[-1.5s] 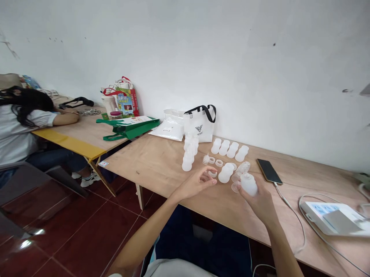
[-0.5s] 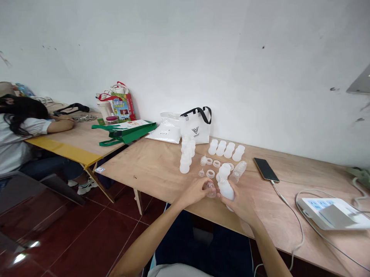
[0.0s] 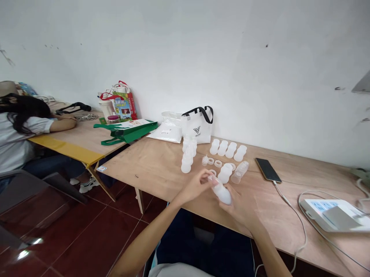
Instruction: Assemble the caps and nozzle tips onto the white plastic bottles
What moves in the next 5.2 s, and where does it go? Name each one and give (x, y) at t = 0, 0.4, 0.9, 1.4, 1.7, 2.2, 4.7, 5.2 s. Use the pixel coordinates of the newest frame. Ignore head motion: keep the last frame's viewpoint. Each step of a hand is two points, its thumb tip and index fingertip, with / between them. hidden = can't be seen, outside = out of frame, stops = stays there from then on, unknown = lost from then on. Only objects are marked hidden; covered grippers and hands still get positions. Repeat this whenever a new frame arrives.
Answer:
white plastic bottle: (222, 193) (226, 193) (225, 195) (218, 184) (218, 180) (169, 148) hidden (185, 149)
clear plastic dome cap: (213, 181) (216, 183) (218, 185) (214, 171) (218, 167) (161, 140) hidden hidden
left hand: (218, 180)/(213, 177) (227, 189)/(218, 182) (230, 198)/(223, 184) (221, 183)/(213, 164) (223, 190)/(221, 176) (174, 151)/(164, 140) unknown
right hand: (221, 200)/(221, 192) (221, 196)/(222, 187) (217, 199)/(217, 189) (214, 196)/(214, 184) (212, 196)/(215, 180) (212, 192)/(211, 191) (213, 194)/(209, 196) (213, 194)/(209, 196)

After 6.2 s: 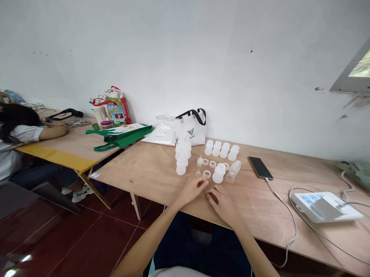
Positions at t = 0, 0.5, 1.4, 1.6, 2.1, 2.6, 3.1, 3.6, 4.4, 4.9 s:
left hand: (206, 180)/(205, 187) (204, 191)/(210, 188) (205, 191)/(211, 187) (205, 191)/(211, 187) (206, 191)/(211, 187) (205, 191)/(211, 187) (198, 184)/(202, 179) (197, 184)/(202, 173) (203, 184)/(211, 175) (203, 184)/(210, 181)
right hand: (209, 195)/(206, 196) (208, 195)/(204, 188) stops

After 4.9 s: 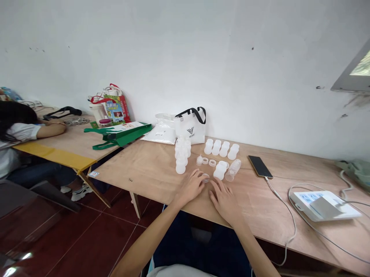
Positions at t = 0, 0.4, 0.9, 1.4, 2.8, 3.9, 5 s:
clear nozzle tip: hidden hidden (201, 180) (204, 178) (207, 185) (210, 185) (213, 186)
white screw ring cap: (206, 178) (208, 178) (209, 186) (213, 182) (210, 185) (211, 185) (214, 185)
left hand: (202, 183)/(210, 180) (202, 182)/(212, 180) (201, 185)/(206, 182) (207, 176)/(205, 173) (212, 184)/(208, 181) (211, 182)/(210, 184) (213, 185)/(209, 193)
right hand: (212, 191)/(209, 183) (212, 191)/(208, 184) (211, 191)/(208, 188) (217, 183)/(213, 185) (213, 186)/(207, 181) (211, 187)/(208, 180) (214, 186)/(209, 182)

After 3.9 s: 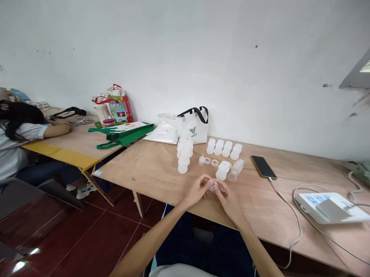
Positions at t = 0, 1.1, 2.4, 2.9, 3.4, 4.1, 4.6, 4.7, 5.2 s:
left hand: (214, 182)/(212, 184) (216, 185)/(211, 193) (215, 188)/(211, 193) (216, 191)/(210, 194) (214, 192)/(209, 194) (212, 185)/(210, 188) (211, 188)/(205, 190) (210, 188)/(204, 190) (214, 186)/(209, 192)
right hand: (213, 187)/(211, 180) (216, 186)/(212, 182) (215, 187)/(214, 186) (216, 188)/(213, 187) (217, 190)/(215, 192) (215, 189)/(211, 182) (214, 191)/(208, 184) (214, 190)/(208, 184) (216, 187)/(213, 182)

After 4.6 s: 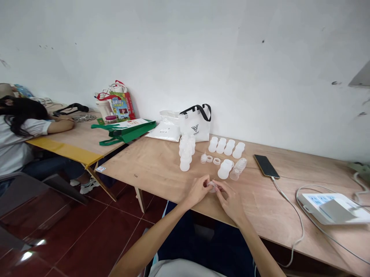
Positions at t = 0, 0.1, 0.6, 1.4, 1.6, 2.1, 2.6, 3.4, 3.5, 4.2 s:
left hand: (212, 186)/(207, 188) (212, 186)/(206, 188) (216, 184)/(211, 190) (217, 183)/(214, 189) (216, 184)/(213, 190) (217, 185)/(213, 190) (217, 184)/(214, 189) (213, 189)/(208, 189) (213, 188)/(209, 189) (218, 182)/(213, 189)

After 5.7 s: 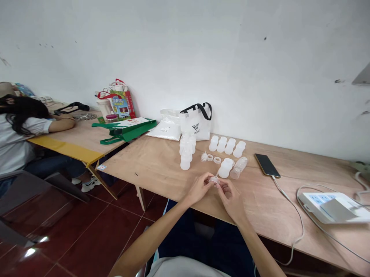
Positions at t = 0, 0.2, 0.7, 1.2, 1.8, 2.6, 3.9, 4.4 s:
clear nozzle tip: (214, 179) (215, 179) (218, 177) (215, 175) (213, 177) (212, 176) (206, 177) (203, 184)
white screw ring cap: (214, 181) (214, 181) (218, 179) (215, 177) (213, 179) (212, 178) (209, 178) (205, 185)
white plastic bottle: (225, 168) (225, 168) (225, 168) (225, 168) (225, 168) (225, 170) (219, 187) (219, 192)
left hand: (216, 182)/(215, 183) (216, 182)/(215, 184) (220, 182)/(219, 179) (217, 180)/(214, 171) (217, 183)/(216, 174) (217, 180)/(216, 174) (218, 179)/(214, 179) (213, 196)/(219, 183)
right hand: (218, 185)/(216, 182) (217, 186)/(215, 182) (222, 182)/(220, 178) (224, 182)/(224, 174) (226, 179)/(236, 164) (222, 173)/(225, 167) (216, 189)/(217, 179) (213, 196)/(212, 182)

